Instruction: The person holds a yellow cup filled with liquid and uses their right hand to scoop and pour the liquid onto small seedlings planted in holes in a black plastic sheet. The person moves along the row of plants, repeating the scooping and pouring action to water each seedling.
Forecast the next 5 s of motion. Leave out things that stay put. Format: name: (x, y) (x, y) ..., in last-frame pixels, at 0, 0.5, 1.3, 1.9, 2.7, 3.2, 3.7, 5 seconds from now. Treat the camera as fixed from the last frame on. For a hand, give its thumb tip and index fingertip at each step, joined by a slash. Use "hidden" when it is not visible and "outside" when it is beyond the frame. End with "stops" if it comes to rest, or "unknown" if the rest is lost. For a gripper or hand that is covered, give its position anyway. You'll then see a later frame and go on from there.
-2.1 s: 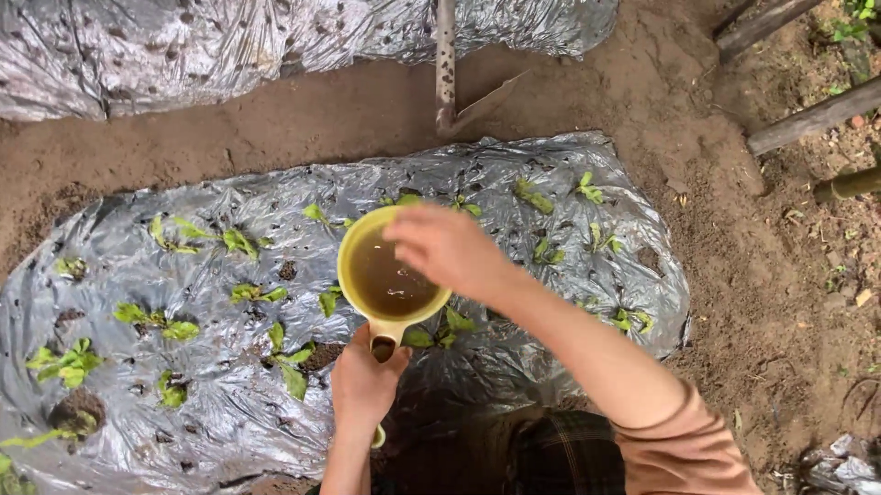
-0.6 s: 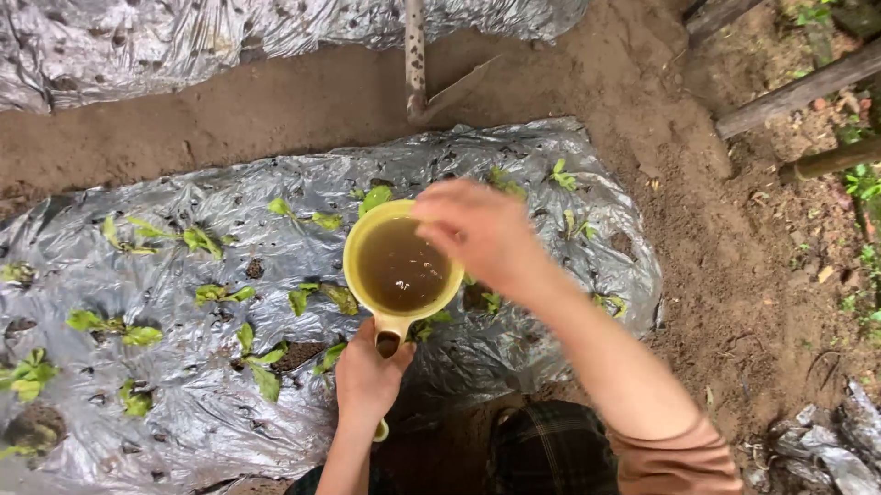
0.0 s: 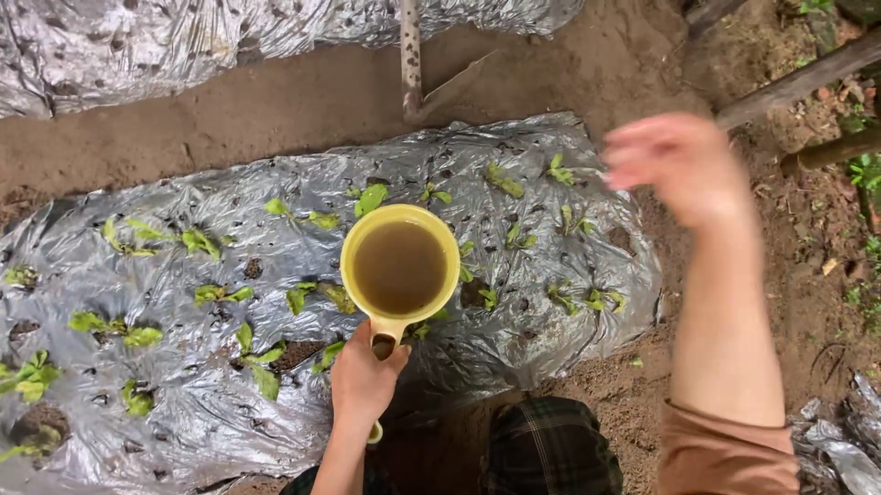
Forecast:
yellow plastic cup with long handle: (399, 271) (415, 271) (424, 270) (417, 273) (424, 274) (421, 273) (426, 274) (430, 276)
left hand: (405, 348)/(390, 333) (417, 350)/(403, 333) (422, 348)/(405, 331) (421, 352)/(405, 335) (424, 354)/(409, 337) (422, 351)/(407, 335) (424, 348)/(406, 327) (429, 350)/(413, 335)
right hand: (634, 163)/(639, 166) (424, 281)/(411, 277) (569, 213)/(560, 213) (459, 256)/(450, 240) (635, 191)/(637, 177) (684, 175)/(700, 164) (555, 239)/(565, 192) (622, 297)/(618, 295)

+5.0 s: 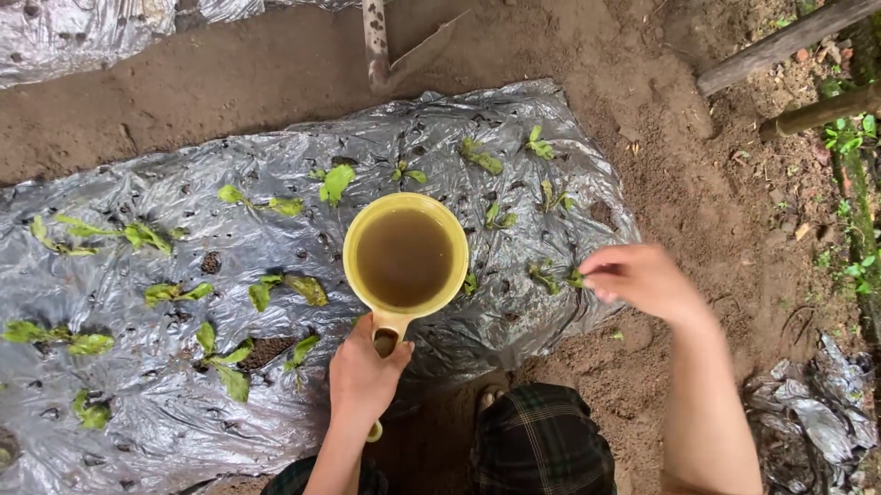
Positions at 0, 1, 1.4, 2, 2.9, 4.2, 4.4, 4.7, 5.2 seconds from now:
yellow plastic cup with long handle: (403, 263) (401, 264) (400, 263) (416, 272) (407, 265) (539, 283) (549, 274) (575, 243) outside
left hand: (405, 343)/(388, 326) (402, 345)/(381, 322) (401, 345)/(382, 326) (412, 353)/(390, 331) (407, 348)/(383, 324) (527, 348)/(509, 324) (527, 344)/(508, 306) (568, 356)/(540, 307) (781, 481)/outside
right hand: (605, 276)/(601, 275) (645, 179)/(639, 171) (790, 174)/(784, 172) (418, 294)/(403, 265) (580, 276)/(580, 278) (562, 337)/(505, 335) (547, 294)/(505, 301) (552, 287)/(528, 289) outside

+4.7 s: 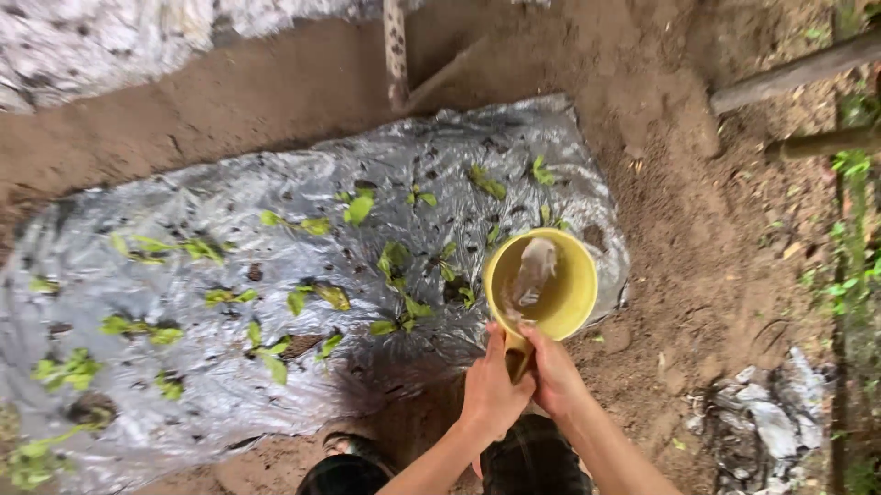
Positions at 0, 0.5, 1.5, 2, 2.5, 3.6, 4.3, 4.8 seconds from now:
yellow plastic cup with long handle: (540, 289) outside hidden hidden hidden hidden hidden hidden
left hand: (525, 376)/(510, 335) (553, 482)/outside unknown
right hand: (516, 324)/(501, 321) outside unknown

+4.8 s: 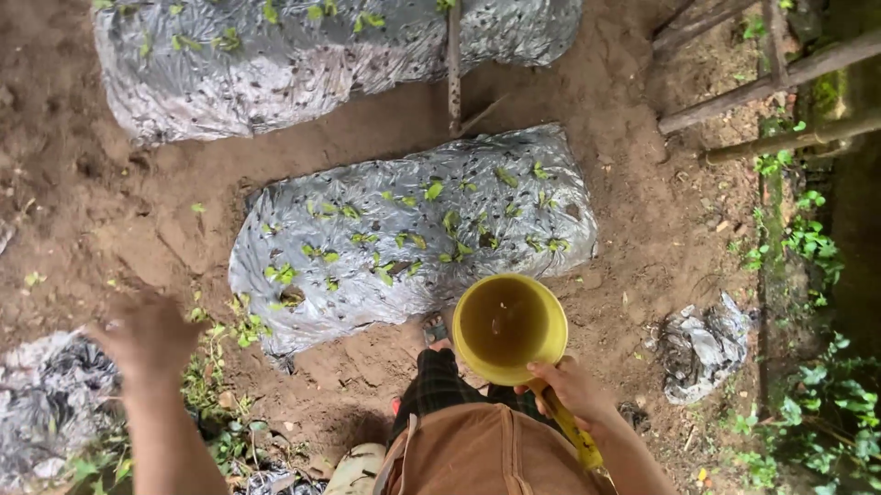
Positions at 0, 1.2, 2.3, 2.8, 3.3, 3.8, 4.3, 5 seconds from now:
yellow plastic cup with long handle: (511, 336) (490, 292) (475, 300) (427, 312) (407, 334) (382, 360) (354, 400) (329, 415)
left hand: (223, 302)/(172, 293) (509, 316)/(523, 316) (488, 331)/(500, 337) (452, 345)/(457, 346) (438, 361)/(435, 361) (414, 381)/(409, 378) (393, 427)/(395, 423) (373, 437)/(373, 434)
right hand: (528, 365)/(520, 368) (546, 315)/(543, 324) (458, 307)/(468, 307) (427, 332)/(418, 324) (377, 359)/(373, 364) (345, 401)/(335, 406) (248, 316)/(258, 327) (315, 414)/(310, 423)

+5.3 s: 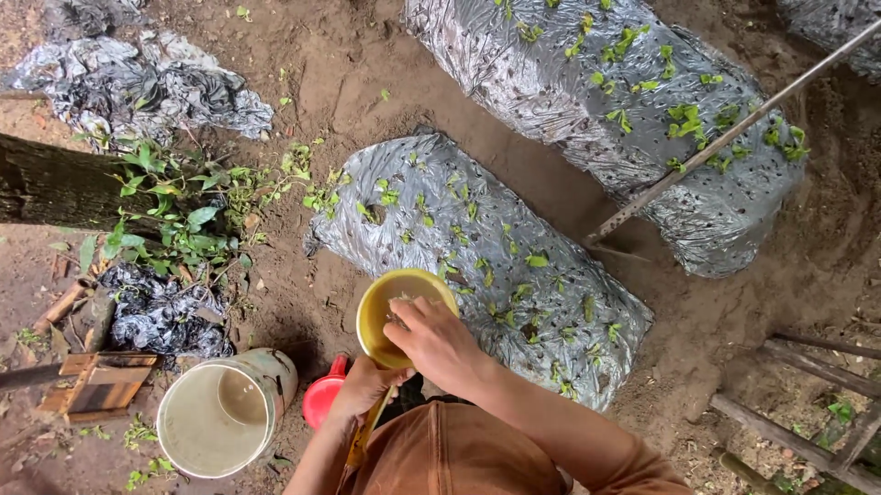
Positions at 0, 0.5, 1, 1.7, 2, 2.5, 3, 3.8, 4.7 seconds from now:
yellow plastic cup with long handle: (406, 325) (378, 326) (344, 337) (397, 334) (376, 332) (351, 330) (378, 317) (368, 336) (439, 345)
left hand: (412, 374)/(408, 371) (385, 372)/(378, 382) (357, 380)/(359, 380) (402, 378)/(396, 388) (385, 378)/(378, 386) (364, 371)/(359, 375) (385, 365)/(380, 371) (377, 382)/(377, 387) (439, 399)/(439, 396)
right hand: (407, 335)/(393, 328) (457, 315)/(456, 308) (468, 300)/(468, 295) (391, 351)/(389, 341) (453, 273)/(457, 270) (447, 176)/(433, 137) (391, 328)/(374, 318) (491, 296)/(492, 299) (461, 357)/(437, 348)

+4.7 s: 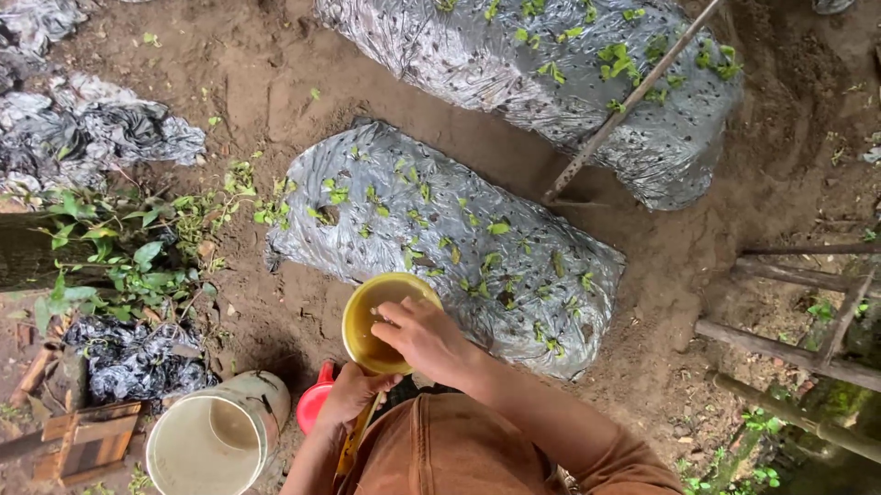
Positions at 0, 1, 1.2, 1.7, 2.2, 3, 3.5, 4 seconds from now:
yellow plastic cup with long handle: (391, 329) (401, 336) (414, 337) (427, 333) (421, 339) (451, 354) (448, 369) (459, 366)
left hand: (399, 381)/(401, 378) (407, 388)/(406, 385) (418, 389)/(415, 390) (430, 387)/(428, 386) (426, 391)/(423, 388) (451, 406)/(455, 402) (459, 419)/(454, 416) (462, 414)/(455, 419)
right hand: (404, 334)/(376, 330) (529, 307)/(519, 270) (449, 327)/(437, 315) (436, 351)/(431, 339) (552, 319)/(557, 334) (478, 390)/(469, 379) (607, 353)/(602, 364) (484, 377)/(480, 377)

